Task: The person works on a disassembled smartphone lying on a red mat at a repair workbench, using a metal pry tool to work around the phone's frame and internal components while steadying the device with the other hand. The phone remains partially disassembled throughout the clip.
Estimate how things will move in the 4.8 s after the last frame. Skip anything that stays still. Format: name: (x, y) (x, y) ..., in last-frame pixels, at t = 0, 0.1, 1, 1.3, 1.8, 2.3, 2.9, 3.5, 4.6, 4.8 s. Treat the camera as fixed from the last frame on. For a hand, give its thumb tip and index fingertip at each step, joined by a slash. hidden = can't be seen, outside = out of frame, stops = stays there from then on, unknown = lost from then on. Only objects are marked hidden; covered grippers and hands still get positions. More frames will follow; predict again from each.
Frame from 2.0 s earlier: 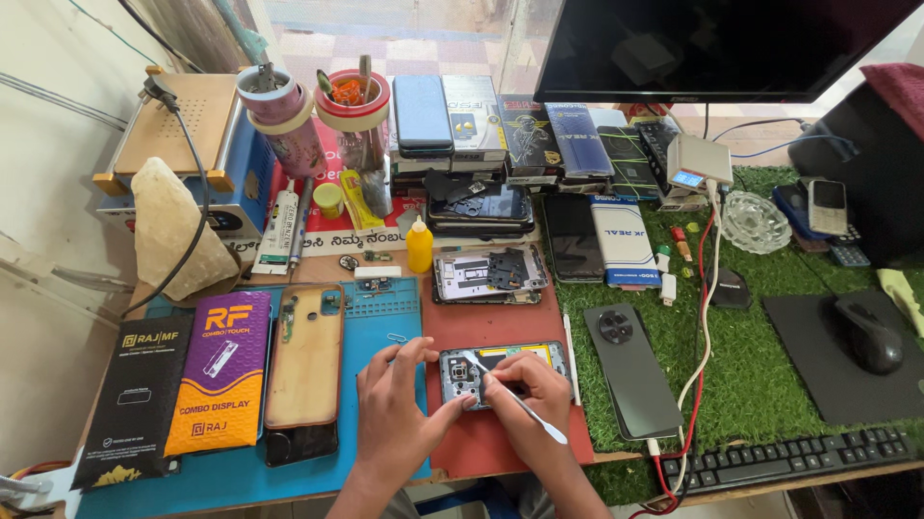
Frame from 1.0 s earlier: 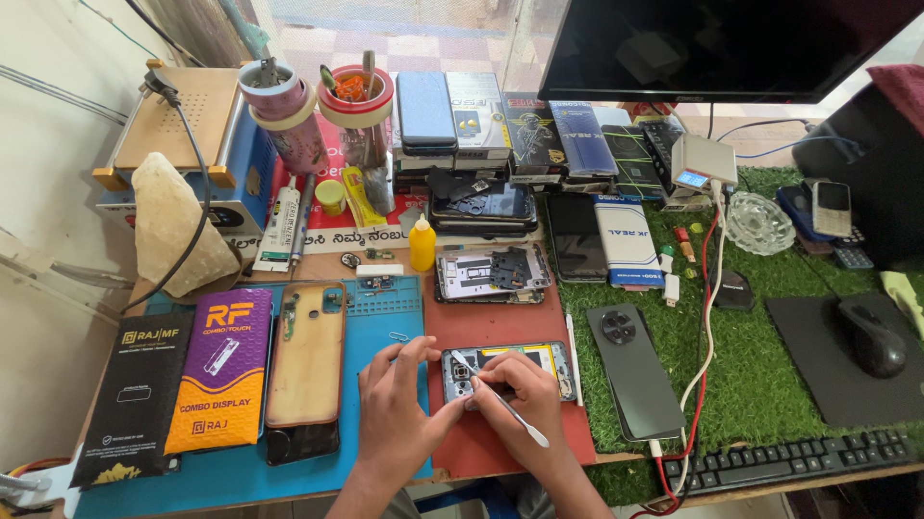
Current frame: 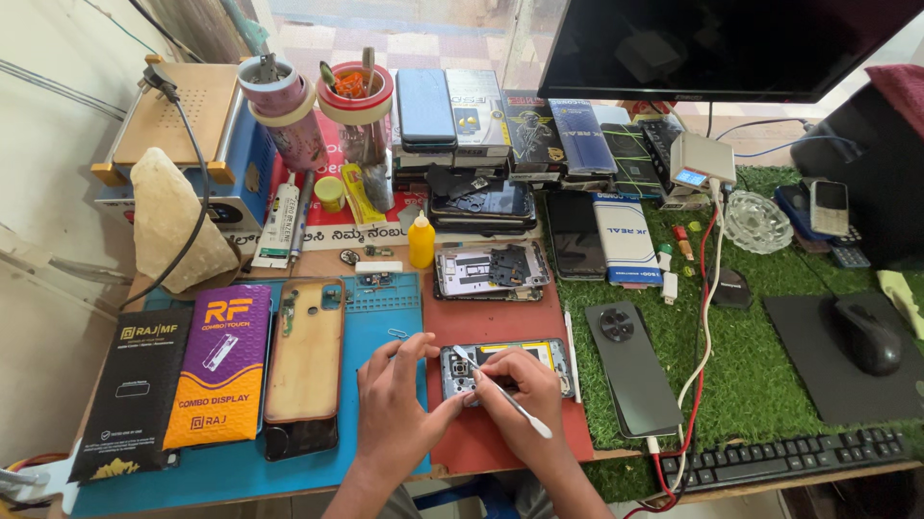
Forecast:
metal pry tool: (502, 392) (512, 389) (530, 395) (502, 396) (526, 402) (525, 400) (523, 401) (520, 403) stops
left hand: (468, 399)/(430, 336) (470, 399)/(429, 336) (440, 370)/(437, 364) (450, 379)/(435, 357) (456, 383)/(457, 365) (445, 375)/(445, 368) (450, 377)/(447, 368) (445, 377)/(445, 371) stops
right hand: (481, 377)/(489, 377) (490, 374)/(495, 372) (500, 378)/(505, 380) (480, 383)/(491, 379) (499, 387)/(503, 383) (502, 389)/(511, 368) (497, 390)/(505, 370) (497, 392)/(503, 372) (492, 395)/(497, 377) (490, 397)/(495, 378)

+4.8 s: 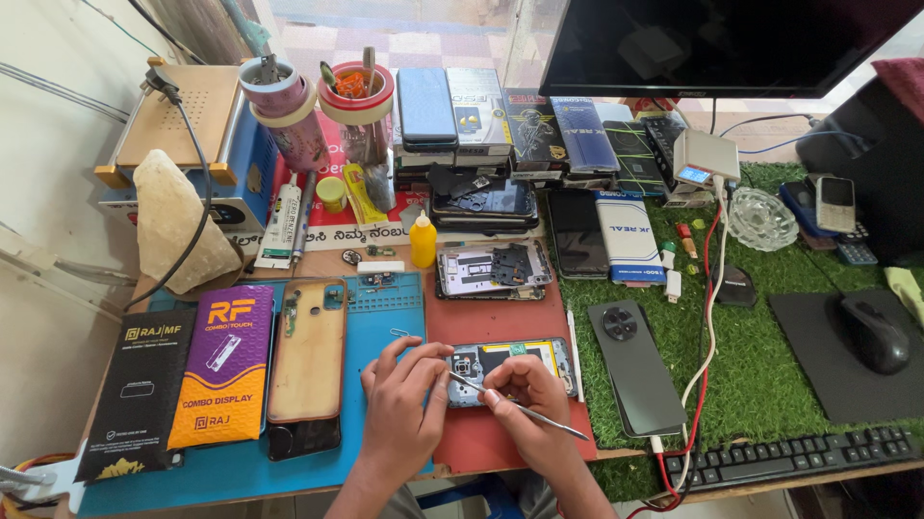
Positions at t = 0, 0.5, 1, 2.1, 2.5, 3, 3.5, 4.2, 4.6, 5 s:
metal pry tool: (517, 405) (524, 404) (514, 401) (502, 395) (508, 394) (505, 395) (489, 396) (503, 392) (491, 395) (494, 401)
left hand: (443, 379)/(446, 372) (440, 377)/(437, 372) (429, 363)/(427, 368) (460, 387)/(421, 328) (463, 389)/(422, 329) (462, 388)/(419, 328) (457, 389)/(421, 329) (463, 391)/(422, 329) (458, 394)/(424, 332) (458, 398)/(436, 344)
right hand: (493, 396)/(498, 378) (502, 392)/(506, 375) (494, 388)/(493, 375) (482, 377)/(488, 378) (484, 374)/(490, 375) (480, 377)/(486, 378) (466, 382)/(475, 378) (478, 374)/(483, 376) (470, 381)/(478, 379) (472, 388)/(482, 386)

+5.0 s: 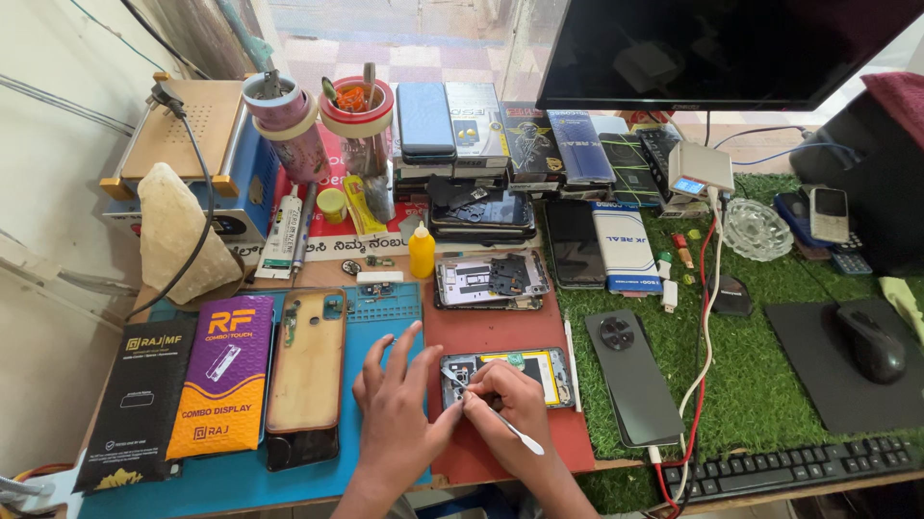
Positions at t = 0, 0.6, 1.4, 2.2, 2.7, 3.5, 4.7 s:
metal pry tool: (492, 411) (502, 402) (488, 409) (497, 411) (488, 407) (496, 399) (514, 401)
left hand: (456, 408)/(435, 353) (461, 411)/(435, 369) (459, 408)/(424, 342) (460, 408)/(425, 343) (458, 408)/(424, 342) (461, 411)/(421, 338) (473, 403)/(439, 366)
right hand: (470, 397)/(480, 396) (481, 384)/(486, 389) (469, 394)/(476, 389) (472, 394)/(479, 390) (467, 392)/(475, 390) (473, 383)/(478, 384) (491, 385)/(493, 381)

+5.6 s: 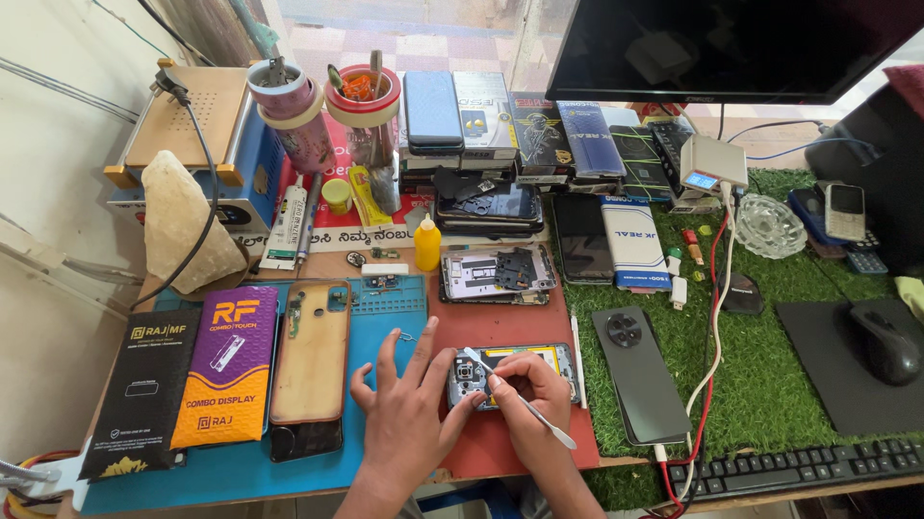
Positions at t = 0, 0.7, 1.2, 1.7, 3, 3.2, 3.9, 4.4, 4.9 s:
metal pry tool: (520, 398) (520, 399) (521, 399) (504, 402) stops
left hand: (476, 396)/(450, 354) (480, 401)/(452, 351) (477, 397)/(451, 354) (471, 410)/(436, 344) (433, 372)/(410, 333) (432, 372)/(409, 334) (438, 373)/(428, 341) (444, 370)/(444, 360) (439, 357)/(442, 354)
right hand: (496, 379)/(499, 377) (497, 380)/(499, 378) (498, 379)/(499, 377) (483, 384)/(489, 382) (478, 395)/(486, 392) (476, 390)/(484, 387) (480, 394)/(490, 392) (483, 394)/(492, 391) (478, 390)/(485, 386)

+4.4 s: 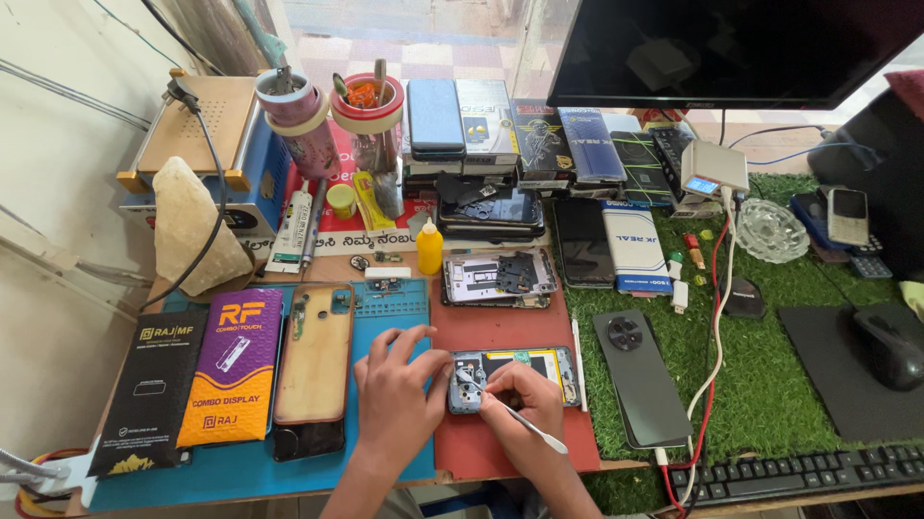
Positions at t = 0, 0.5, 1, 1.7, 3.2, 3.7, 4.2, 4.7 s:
metal pry tool: (511, 411) (507, 411) (504, 417) (506, 411) (525, 399) (510, 426) (516, 413) (510, 410)
left hand: (446, 373)/(446, 363) (441, 360)/(444, 357) (443, 356)/(445, 353) (441, 359)/(445, 356) (430, 373)/(432, 367) (464, 433)/(419, 345) (469, 428)/(426, 341) (468, 421)/(429, 342)
right hand: (485, 397)/(493, 394) (480, 393)/(487, 389) (477, 400)/(487, 396) (480, 397)/(489, 395) (503, 375)/(507, 375) (478, 412)/(478, 395) (487, 402)/(490, 397) (490, 391)/(493, 379)

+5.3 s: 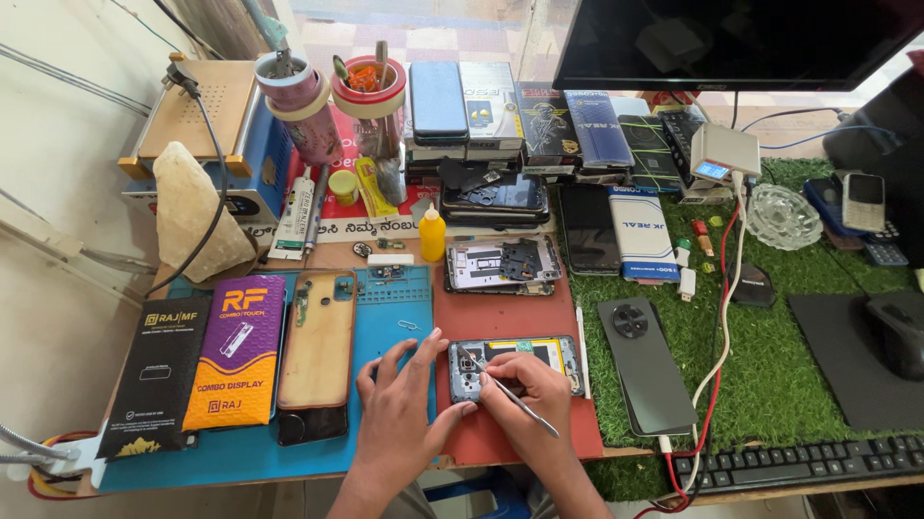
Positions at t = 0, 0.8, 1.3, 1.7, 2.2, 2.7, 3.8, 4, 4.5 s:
metal pry tool: (513, 396) (517, 400) (507, 396) (510, 397) (517, 385) (511, 383) stops
left hand: (471, 407)/(433, 331) (468, 398)/(441, 337) (455, 388)/(441, 335) (445, 378)/(445, 337) (440, 360)/(446, 348) (437, 364)/(442, 353) (426, 385)/(435, 385) (420, 375)/(432, 357) (447, 393)/(434, 348)
right hand: (485, 377)/(494, 374) (486, 380)/(494, 381) (483, 383)/(491, 380) (485, 385)/(492, 381) (494, 371)/(496, 367) (488, 367)/(493, 367) stops

